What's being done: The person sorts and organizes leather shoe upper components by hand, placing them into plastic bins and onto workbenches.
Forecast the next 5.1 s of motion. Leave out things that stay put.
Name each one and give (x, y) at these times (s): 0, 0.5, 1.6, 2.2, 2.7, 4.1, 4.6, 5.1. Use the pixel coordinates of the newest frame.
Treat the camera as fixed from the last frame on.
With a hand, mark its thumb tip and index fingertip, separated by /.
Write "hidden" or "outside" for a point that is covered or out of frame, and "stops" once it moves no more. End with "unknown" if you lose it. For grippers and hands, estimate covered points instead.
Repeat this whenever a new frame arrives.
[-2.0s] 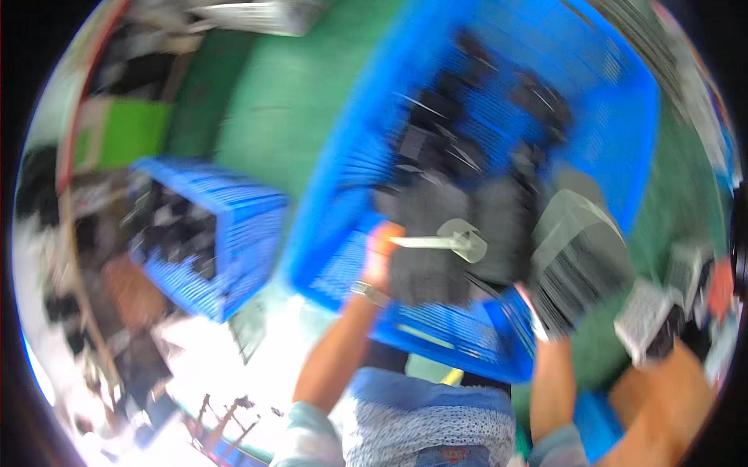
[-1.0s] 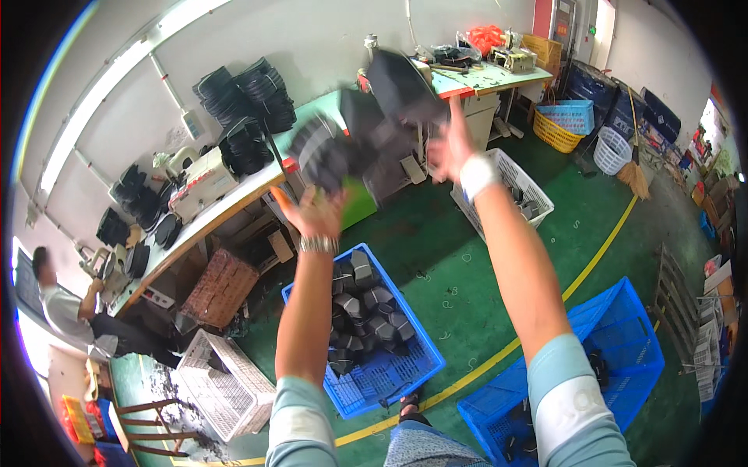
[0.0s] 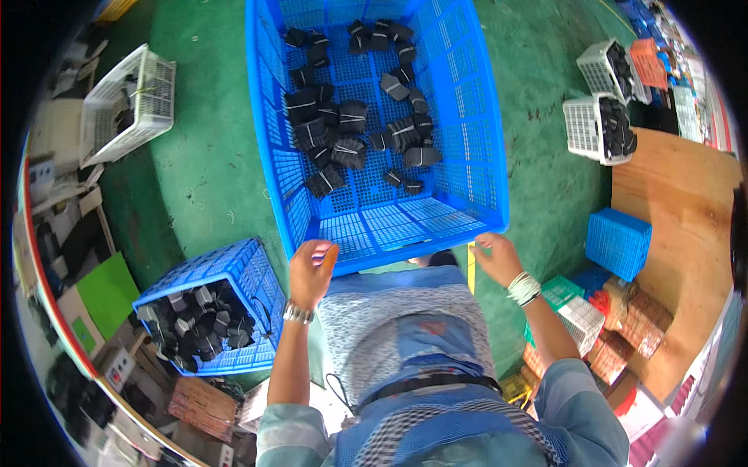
pair of banded grey-black leather bundles: (421, 156) (410, 157) (356, 178) (390, 233) hidden hidden hidden hidden
banded dark leather bundle: (348, 153) (348, 153) (348, 153) hidden hidden (313, 126) (324, 131) (360, 177)
banded black leather bundle: (352, 117) (352, 117) (352, 117) (352, 117) (352, 117) (352, 117) (352, 113) (386, 164)
left hand: (331, 249)/(325, 246) (330, 205)/(309, 172) (321, 154)/(337, 163) (360, 246)/(361, 234) (95, 451)/(86, 428) (319, 170)/(304, 140) (312, 156)/(299, 128) (373, 199)/(347, 188)
right hand: (472, 250)/(476, 241) (426, 170)/(423, 159) (389, 155)/(373, 163) (397, 177)/(379, 180) unknown

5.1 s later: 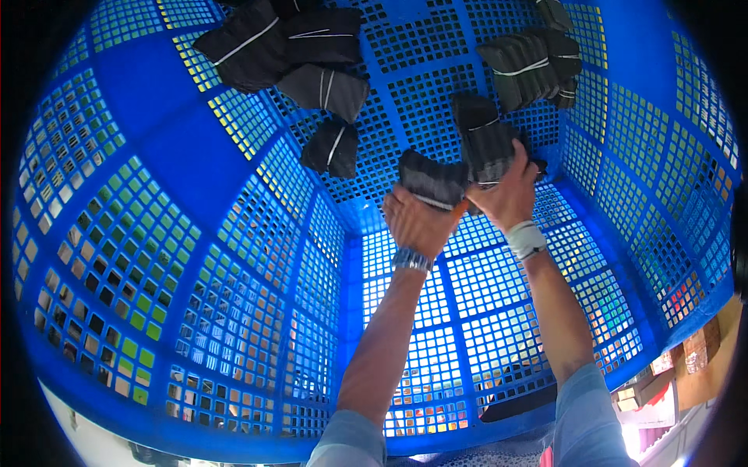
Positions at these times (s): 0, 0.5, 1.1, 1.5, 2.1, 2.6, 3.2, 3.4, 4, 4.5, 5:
handful of small black leather bundles: (517, 171) (517, 171) (498, 159) (511, 141) (548, 83) (519, 246) outside outside outside outside hidden
banded dark leather bundle: (432, 181) (355, 187) stops
banded black leather bundle: (489, 146) (453, 174) (431, 186) stops
thin bundle of pointed grey leather pieces: (325, 90) (311, 95) (375, 201) (400, 188) (393, 192) (387, 196) stops
left hand: (458, 210)/(402, 183) (334, 105)/(327, 80) (383, 205)/(360, 186) (435, 194)/(412, 180) (431, 163)/(420, 161) (475, 238)/(445, 185) outside outside outside outside outside
right hand: (466, 191)/(512, 145) (435, 205)/(466, 160) (480, 176)/(513, 164) (477, 151)/(512, 131) (530, 122)/(531, 85) (498, 249)/(496, 208) outside unknown

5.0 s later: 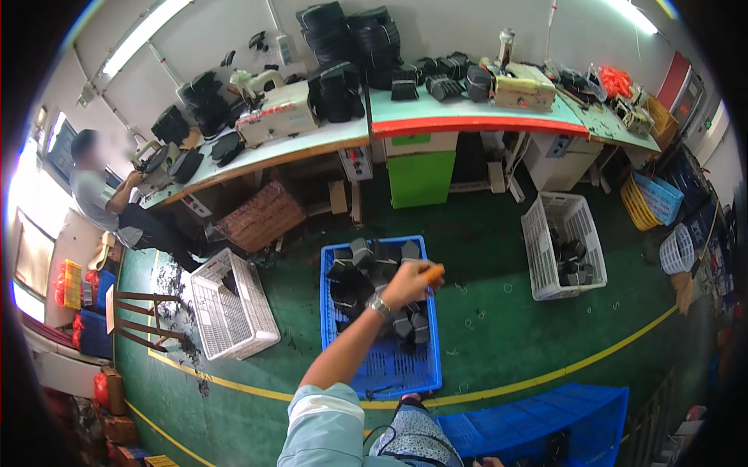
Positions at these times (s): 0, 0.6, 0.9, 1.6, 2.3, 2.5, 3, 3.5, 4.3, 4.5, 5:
thick bundle of pointed dark leather pieces: (515, 405) (515, 405) (515, 405) (515, 405) (519, 405) (518, 406) (518, 406) (519, 403) (456, 442) (448, 432) (445, 431)
slim banded grey leather bundle: outside outside outside outside outside outside outside (520, 452) outside outside (457, 465)
left hand: (437, 267)/(437, 275) (462, 415)/(456, 404) (467, 447)/(463, 431) (567, 422)/(569, 418) (511, 412)/(522, 391) (513, 412)/(524, 392) (510, 410)/(526, 393) (512, 413)/(520, 392) (463, 439)/(461, 428) (465, 417)/(456, 420) (462, 429)/(459, 425)
right hand: (474, 464)/(483, 461) outside outside outside outside outside outside (510, 451)/(513, 458) outside (445, 464)/(444, 460) (450, 464)/(446, 456)

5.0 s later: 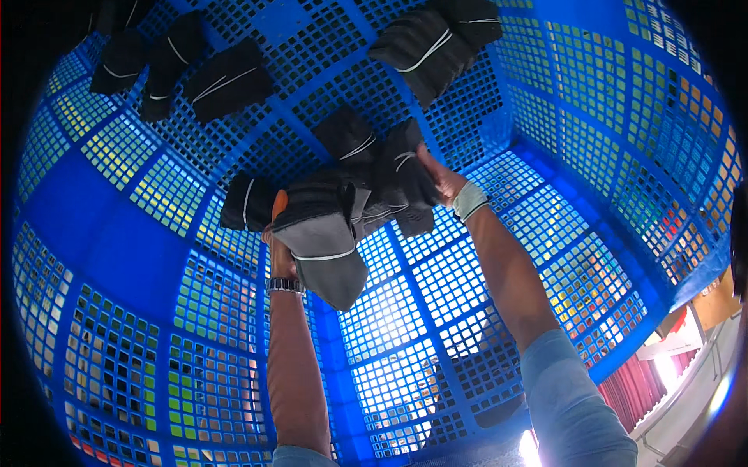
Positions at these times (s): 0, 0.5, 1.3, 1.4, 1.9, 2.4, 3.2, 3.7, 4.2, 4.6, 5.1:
banded black leather bundle: hidden (377, 214) hidden hidden outside hidden hidden outside outside outside outside
thin bundle of pointed grey leather pieces: hidden (344, 230) outside hidden outside hidden hidden outside outside hidden hidden
thick bundle of pointed dark leather pieces: (320, 239) (284, 245) outside outside outside outside outside outside outside outside outside
slim banded grey leather bundle: (406, 175) (406, 201) hidden hidden hidden hidden hidden outside outside hidden hidden

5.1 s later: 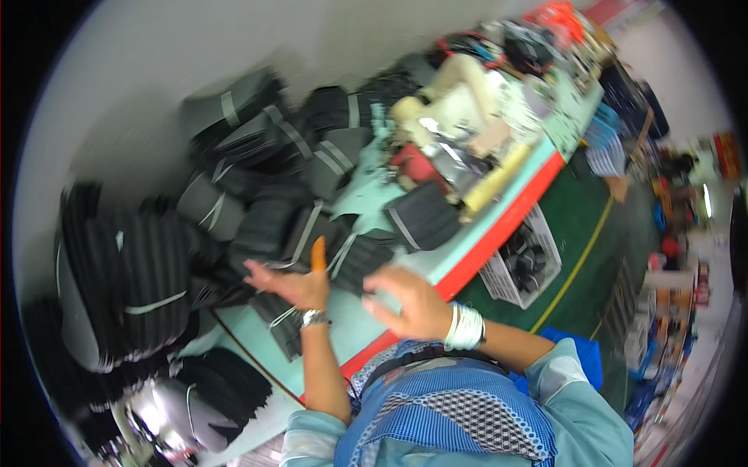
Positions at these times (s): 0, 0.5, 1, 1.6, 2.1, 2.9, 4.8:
large blue plastic crate: (573, 356) (573, 356) (573, 356) (573, 356) (573, 356) (573, 356) (422, 396)
banded stack of dark leather pieces: (423, 217) (419, 214) (341, 115) hidden hidden hidden hidden
stack of curved grey leather pieces: (468, 456) (468, 456) (468, 456) (468, 456) (468, 456) (468, 456) outside
left hand: (318, 247)/(245, 262) (414, 253)/(384, 185) (350, 80)/(336, 72) (522, 412)/(526, 408) (514, 440)/(518, 435) (508, 423)/(513, 417) (554, 383)/(550, 380)
right hand: (370, 304)/(371, 284) (478, 352)/(480, 344) (483, 362)/(486, 354) (476, 417)/(474, 416) (483, 455)/(479, 456) (460, 452)/(456, 452) (464, 462)/outside

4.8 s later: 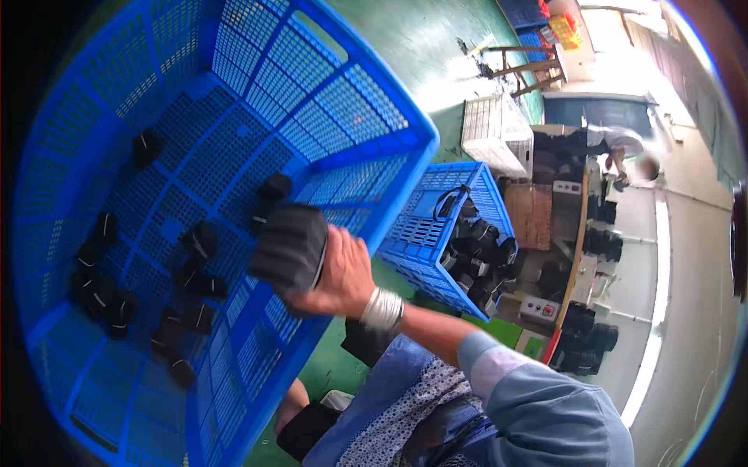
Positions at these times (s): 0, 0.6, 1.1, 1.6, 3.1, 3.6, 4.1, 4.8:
large blue plastic crate: (205, 233) (155, 243) (270, 27) stops
stack of curved grey leather pieces: (290, 249) (484, 422) outside outside (543, 399) (541, 358) (535, 336) (548, 358)
white rubber band: hidden (453, 412) outside outside (562, 415) (538, 381) (560, 387) (551, 386)
left hand: outside outside/(176, 460) outside outside (564, 401)/(545, 392) (549, 362)/(542, 348) (532, 347)/(546, 327) (556, 358)/(547, 349)
right hand: (297, 293)/(325, 235) (446, 423)/(463, 393) outside outside (567, 400)/(570, 395) (540, 363)/(547, 368) (559, 370)/(560, 365) (556, 368)/(543, 361)

